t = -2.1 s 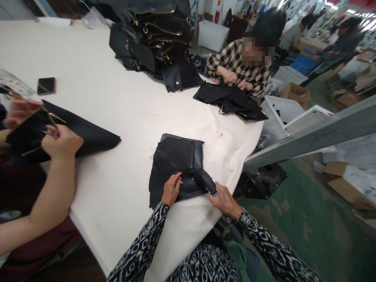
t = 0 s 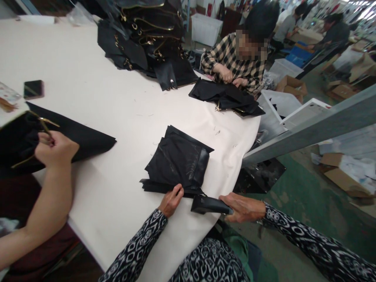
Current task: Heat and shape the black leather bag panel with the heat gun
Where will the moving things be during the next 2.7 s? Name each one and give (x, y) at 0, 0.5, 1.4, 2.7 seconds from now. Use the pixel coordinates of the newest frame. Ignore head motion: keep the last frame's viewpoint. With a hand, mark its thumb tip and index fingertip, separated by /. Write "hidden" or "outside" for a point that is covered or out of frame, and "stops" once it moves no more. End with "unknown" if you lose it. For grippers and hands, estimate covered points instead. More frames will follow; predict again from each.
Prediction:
black leather bag panel: (176, 163) (177, 164) (174, 166) (192, 174)
black handheld heat gun: (214, 206) (213, 188) (227, 173) (227, 197)
left hand: (179, 194)/(185, 190) (179, 193)/(184, 189) (182, 191)/(183, 185) (205, 190)/(200, 203)
right hand: (228, 218)/(220, 207) (224, 201)/(222, 196) (231, 187)/(234, 186) (234, 218)/(229, 204)

